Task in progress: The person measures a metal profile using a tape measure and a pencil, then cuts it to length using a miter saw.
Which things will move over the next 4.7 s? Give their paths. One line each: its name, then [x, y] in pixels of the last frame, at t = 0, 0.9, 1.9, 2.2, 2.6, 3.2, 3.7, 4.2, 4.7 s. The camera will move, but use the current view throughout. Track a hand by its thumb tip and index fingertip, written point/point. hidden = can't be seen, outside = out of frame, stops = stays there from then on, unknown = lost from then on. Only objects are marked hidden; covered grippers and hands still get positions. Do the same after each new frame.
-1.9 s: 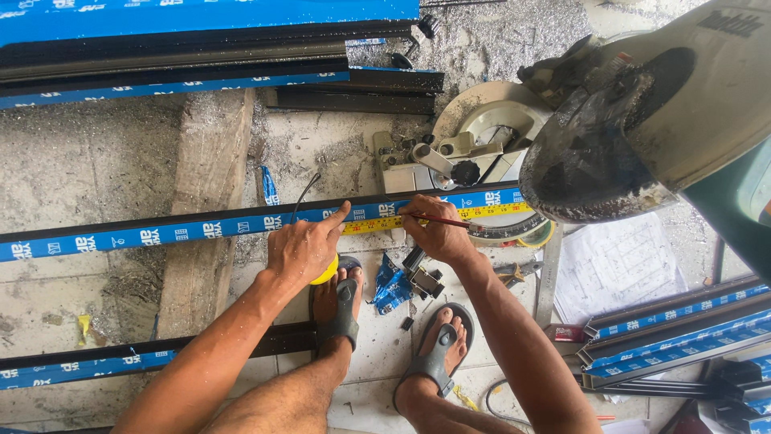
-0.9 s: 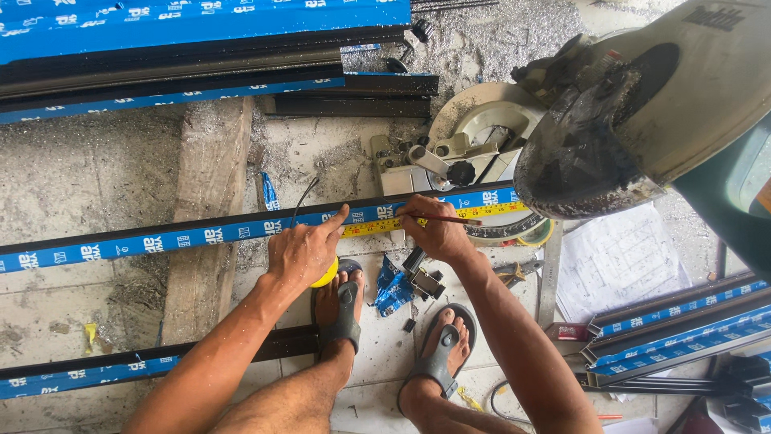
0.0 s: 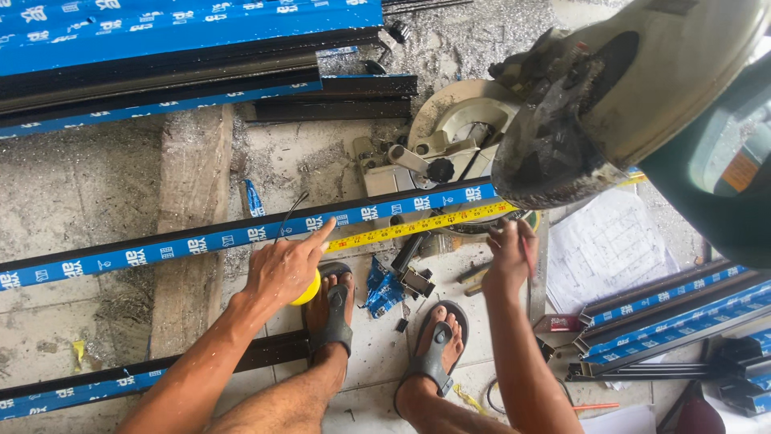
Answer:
red pencil: [526, 253] [575, 230] [439, 229] [422, 220] [419, 223] [420, 223] [419, 223] [420, 223] [484, 266]
long black metal profile with blue film: [241, 234] [320, 223] [239, 235] stops
left hand: [321, 250]/[326, 241] [309, 255]/[304, 258] [318, 240]/[316, 244] stops
right hand: [510, 225]/[517, 223] [535, 196]/[535, 196] [391, 234]/[386, 228] [384, 228]/[382, 222] [384, 228]/[382, 223] [384, 228]/[381, 223] [384, 227]/[381, 222] [385, 229]/[381, 224] [444, 225]/[439, 214]

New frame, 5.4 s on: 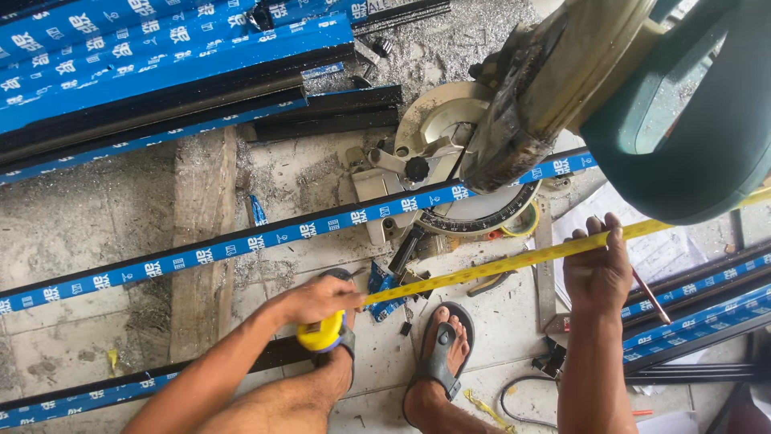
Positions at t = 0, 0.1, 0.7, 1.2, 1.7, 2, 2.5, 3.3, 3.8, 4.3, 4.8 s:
yellow tape measure: [320, 332] [338, 328] [391, 336] [454, 318] [508, 330] stops
red pencil: [648, 295] [645, 302] [495, 332] [513, 338] [517, 355] [516, 349] [515, 340] stops
long black metal profile with blue film: [271, 236] [271, 236] [271, 236] [271, 236] [276, 236] [279, 233] [279, 232] [261, 217] [258, 215] [249, 221] [247, 225]
Makita miter saw with green handle: [584, 90] [584, 90] [584, 90] [584, 90] [584, 90] [584, 90] [584, 90] [584, 90] [584, 90] [593, 93] [536, 145]
left hand: [365, 299]/[359, 314] [384, 298]/[375, 314] [430, 303]/[420, 301] [417, 284]/[410, 264] [329, 215]/[315, 216] [326, 216]/[311, 218] [312, 251]/[281, 228] [399, 203]/[350, 175] [388, 200]/[356, 166] [391, 199]/[363, 171] [385, 196]/[364, 176]
right hand: [614, 235]/[611, 224] [614, 245]/[605, 232] [442, 306]/[420, 309] [459, 320]/[462, 306] [514, 335]/[529, 316] [542, 346]/[551, 313] [532, 347]/[554, 314] [544, 337]/[566, 310] outside [655, 106]/outside [494, 242]/[594, 206]

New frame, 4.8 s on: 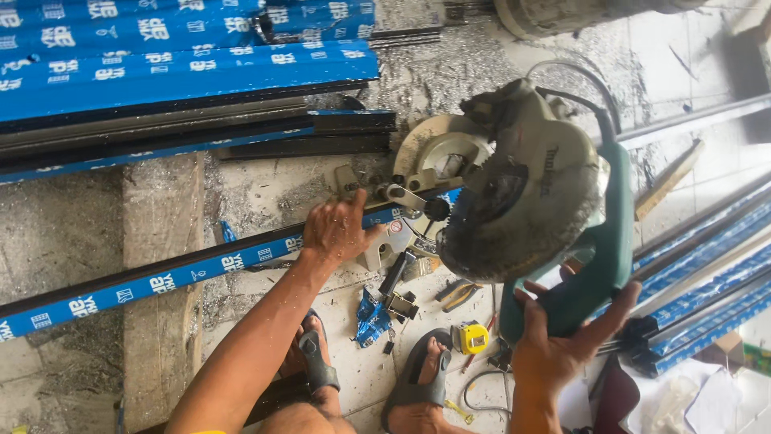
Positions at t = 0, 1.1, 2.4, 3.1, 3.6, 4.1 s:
long black metal profile with blue film: [223, 260] [226, 256] [269, 261] [252, 269] [205, 284] [209, 284]
Makita miter saw with green handle: [536, 199] [528, 192] [599, 172] [607, 162] stops
right hand: [536, 304]/[641, 294] [520, 305]/[616, 300] [661, 254]/outside [430, 242]/[435, 259] [420, 213]/[441, 211] [425, 219]/[440, 207]

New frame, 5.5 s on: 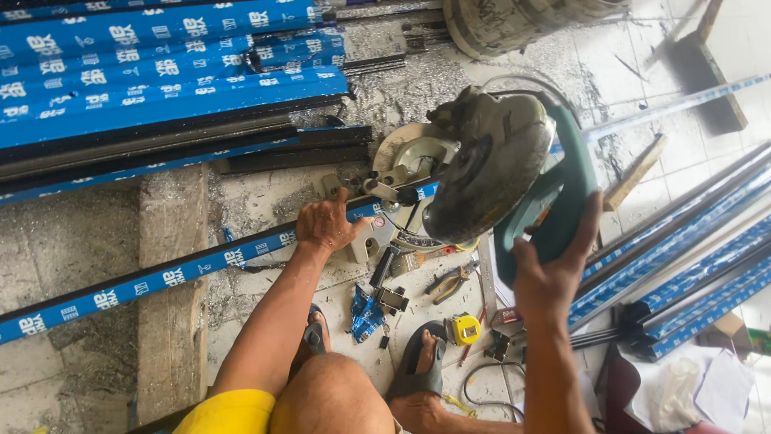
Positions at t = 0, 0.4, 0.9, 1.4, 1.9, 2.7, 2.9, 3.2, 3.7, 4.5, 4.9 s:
long black metal profile with blue film: [217, 259] [207, 267] [206, 266] [202, 269] [200, 269] [194, 270] [194, 268] [213, 255] [264, 242] [275, 239] [268, 242]
Makita miter saw with green handle: [504, 169] [488, 178] [481, 177] [480, 175] [478, 176] [476, 177] [474, 177] [486, 183] [483, 188] [477, 192] [471, 192]
right hand: [523, 247]/[601, 197] [490, 269]/[562, 237] [483, 270]/[552, 241] [481, 271]/[549, 245] [478, 272]/[546, 247] [478, 271]/[545, 248] [479, 271]/[545, 247] [481, 275]/[545, 250] [471, 271]/[525, 247] [455, 275]/[505, 256] [448, 275]/[492, 259]

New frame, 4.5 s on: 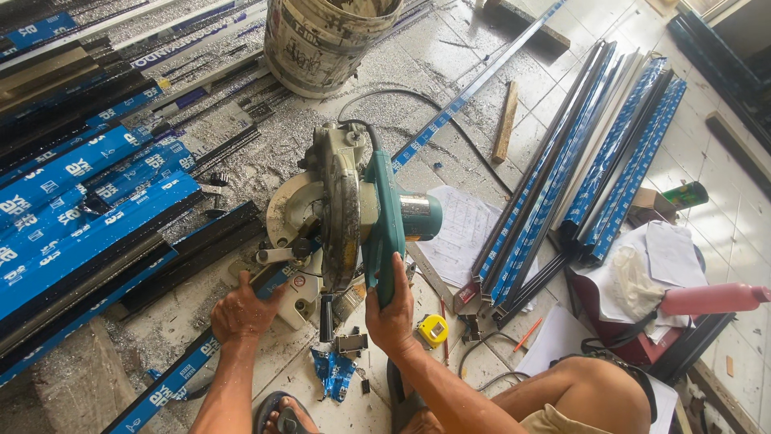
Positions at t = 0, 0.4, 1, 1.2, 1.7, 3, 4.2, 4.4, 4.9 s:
long black metal profile with blue film: [193, 358] [186, 365] [168, 381] [152, 397] [126, 427] [259, 295] [229, 320] [177, 368] [127, 428]
cut length of blue-filmed metal profile: hidden hidden hidden hidden [450, 90] [467, 101] [550, 219] [525, 256] [525, 256]
Makita miter saw with green handle: [359, 215] [356, 216] [353, 217] [349, 215] [344, 212] [374, 151] stops
left hand: [290, 290]/[248, 292] [290, 290]/[247, 292] [289, 289]/[249, 291] [288, 290]/[250, 290] [285, 294]/[250, 289] [284, 291]/[233, 286] [210, 347]/[189, 357] [217, 338]/[192, 360] [223, 328]/[209, 361]
right hand: [374, 297]/[401, 258] [373, 299]/[397, 265] [371, 299]/[400, 267] [371, 300]/[400, 269] [374, 289]/[405, 253] [370, 201]/[365, 207] [519, 267]/[541, 264] [471, 260]/[476, 246] [294, 271]/[302, 253]

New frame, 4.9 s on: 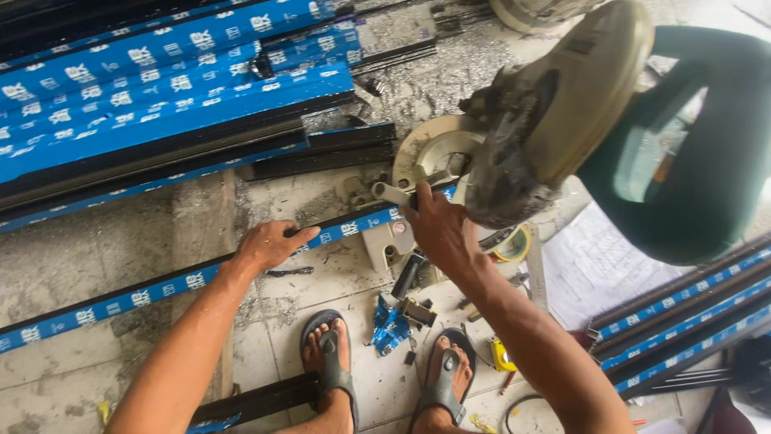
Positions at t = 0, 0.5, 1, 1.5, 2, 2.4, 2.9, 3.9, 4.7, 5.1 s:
long black metal profile with blue film: [217, 271] [227, 295] [234, 294] [238, 293] [240, 293] [242, 280] [250, 260] [267, 257] [253, 257] [245, 262]
left hand: [317, 232]/[296, 252] [330, 273]/[299, 273] [326, 285]/[300, 273] [331, 267]/[311, 277] [334, 271]/[311, 281] [337, 273]/[311, 258] [374, 242]/[363, 205] [386, 243]/[361, 216] stops
right hand: [403, 215]/[420, 201] [383, 267]/[372, 262] [355, 274]/[362, 246] [341, 276]/[355, 258] [349, 260]/[348, 254] [357, 272]/[344, 245] [381, 287]/[389, 248] [481, 327]/[485, 301] [434, 277]/[430, 220] [426, 241]/[428, 249]

